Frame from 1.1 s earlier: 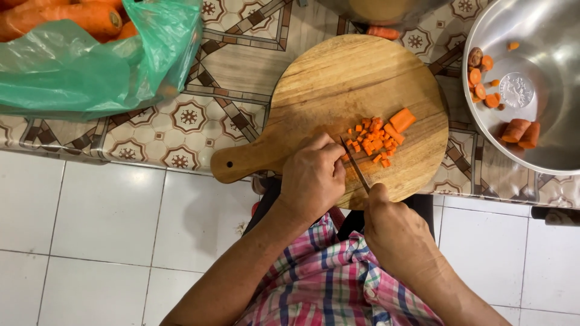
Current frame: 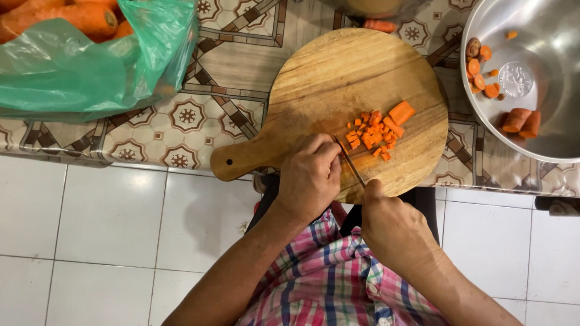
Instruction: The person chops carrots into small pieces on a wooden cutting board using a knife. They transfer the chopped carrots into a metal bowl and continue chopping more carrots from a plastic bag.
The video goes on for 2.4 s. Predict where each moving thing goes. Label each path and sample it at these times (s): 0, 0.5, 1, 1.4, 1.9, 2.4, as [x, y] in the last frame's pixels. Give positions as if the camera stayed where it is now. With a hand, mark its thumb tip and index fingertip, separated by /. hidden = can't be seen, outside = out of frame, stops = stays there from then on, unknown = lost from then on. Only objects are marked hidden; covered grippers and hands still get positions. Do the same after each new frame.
small kitchen knife: [352, 165] [359, 162] [354, 163] [349, 166] [346, 161] [365, 161]
left hand: [335, 157]/[336, 156] [334, 155]/[335, 156] [324, 150]/[329, 145] [334, 157]/[330, 150] [331, 156]/[332, 152] [318, 137]/[327, 131]
right hand: [368, 209]/[371, 205] [365, 196]/[370, 195] [365, 202]/[370, 204] [375, 206]/[372, 212] [362, 202]/[364, 197] [373, 194]/[377, 197]

